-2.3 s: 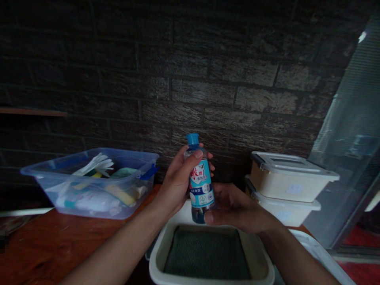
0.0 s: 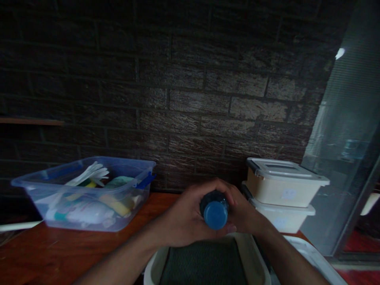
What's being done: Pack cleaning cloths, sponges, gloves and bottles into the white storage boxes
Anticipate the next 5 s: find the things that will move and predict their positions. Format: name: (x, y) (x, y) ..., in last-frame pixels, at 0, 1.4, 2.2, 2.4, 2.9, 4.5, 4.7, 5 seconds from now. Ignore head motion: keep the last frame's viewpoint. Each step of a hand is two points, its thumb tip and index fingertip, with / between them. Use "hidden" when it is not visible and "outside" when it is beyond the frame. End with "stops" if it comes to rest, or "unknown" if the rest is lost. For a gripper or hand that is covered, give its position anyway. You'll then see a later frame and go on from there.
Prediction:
clear bottle with blue cap and label: (214, 208) (211, 178) (198, 173) (197, 175) (204, 181) (212, 240) (211, 238) (210, 235)
left hand: (233, 234)/(237, 207) (223, 192)/(218, 170) (196, 162)/(208, 167) (193, 163)/(206, 168) (213, 183)/(211, 182) (200, 250)/(206, 242) (205, 244)/(208, 244) (205, 247)/(204, 250)
right hand: (213, 212)/(212, 202) (203, 208)/(202, 195) (229, 173)/(221, 185) (231, 169)/(224, 182) (234, 170)/(231, 167) (222, 247)/(219, 243) (221, 242)/(220, 245) (221, 247)/(218, 240)

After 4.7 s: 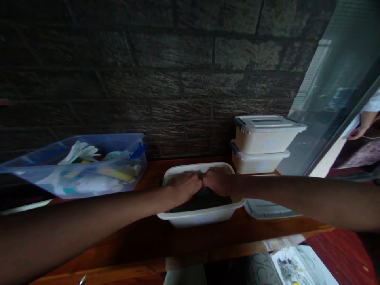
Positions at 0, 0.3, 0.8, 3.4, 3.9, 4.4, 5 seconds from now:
clear bottle with blue cap and label: (204, 185) (203, 183) (203, 183) hidden hidden (198, 190) (198, 190)
yellow and green sponge: hidden hidden hidden hidden hidden (120, 121) (195, 124)

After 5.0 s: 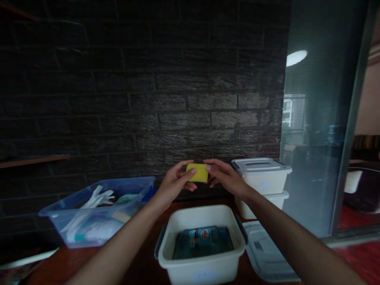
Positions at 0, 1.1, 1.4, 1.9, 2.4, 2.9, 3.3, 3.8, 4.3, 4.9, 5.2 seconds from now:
yellow and green sponge: (198, 173) (202, 175) (203, 174) (201, 175) (202, 175) (210, 179) (210, 179) (196, 177) (193, 181) (199, 177) (201, 181)
left hand: (197, 170)/(195, 163) (198, 185)/(195, 167) (196, 184)/(194, 168) (192, 177)/(193, 169) (191, 177)/(191, 166) (201, 187)/(200, 177) (201, 187)/(200, 176) (189, 177)/(193, 164) (187, 177)/(194, 167) (193, 187)/(187, 168) (195, 188)/(192, 175)
right hand: (206, 169)/(202, 165) (210, 182)/(208, 165) (211, 183)/(209, 165) (212, 178)/(208, 165) (213, 177)/(208, 166) (215, 172)/(206, 170) (214, 172)/(206, 169) (204, 190)/(205, 168) (203, 194)/(203, 172) (207, 187)/(206, 169) (211, 185)/(207, 171)

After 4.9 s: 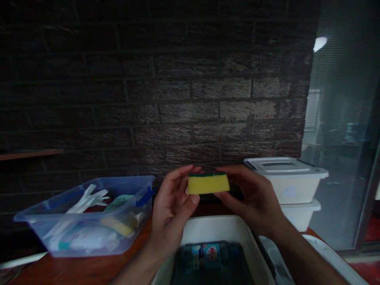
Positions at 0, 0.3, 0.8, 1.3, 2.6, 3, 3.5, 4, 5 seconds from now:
yellow and green sponge: (208, 183) (211, 188) (211, 180) (213, 182) (214, 185) (215, 193) (216, 198) (214, 196) (212, 209)
left hand: (198, 197)/(190, 170) (202, 198)/(197, 179) (204, 193)/(193, 163) (198, 195)/(196, 168) (213, 206)/(202, 168) (210, 198)/(212, 185) (199, 188)/(205, 182) (199, 186)/(203, 182) (204, 224)/(205, 195)
right hand: (219, 197)/(217, 171) (225, 195)/(219, 175) (224, 189)/(221, 160) (229, 192)/(222, 163) (227, 206)/(222, 165) (217, 207)/(209, 179) (222, 184)/(210, 182) (219, 219)/(210, 181) (227, 239)/(213, 194)

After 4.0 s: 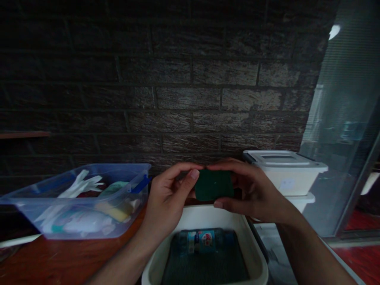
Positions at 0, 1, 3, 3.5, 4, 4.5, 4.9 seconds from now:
yellow and green sponge: (214, 184) (211, 199) hidden hidden (203, 269) stops
left hand: (198, 174)/(201, 170) (201, 213)/(204, 184) unknown
right hand: (218, 209)/(209, 169) (226, 228)/(213, 182) unknown

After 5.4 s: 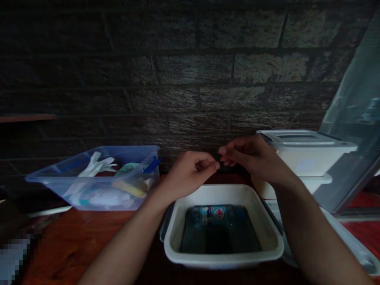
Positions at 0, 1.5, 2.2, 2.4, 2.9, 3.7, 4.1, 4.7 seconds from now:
white glove: (97, 165) (97, 165) (98, 153) (98, 150) (178, 136) (235, 129) (238, 153) (226, 187)
white glove: hidden hidden hidden (85, 153) (167, 134) (155, 144) (125, 165) hidden
left hand: (220, 166)/(218, 174) (88, 160)/(83, 161) unknown
right hand: (222, 153)/(220, 159) (99, 160)/(105, 160) (105, 166)/(109, 161) (110, 154)/(116, 151) (180, 133)/(183, 140) (248, 104)/(240, 118) (251, 125)/(245, 141) (230, 155)/(228, 162)

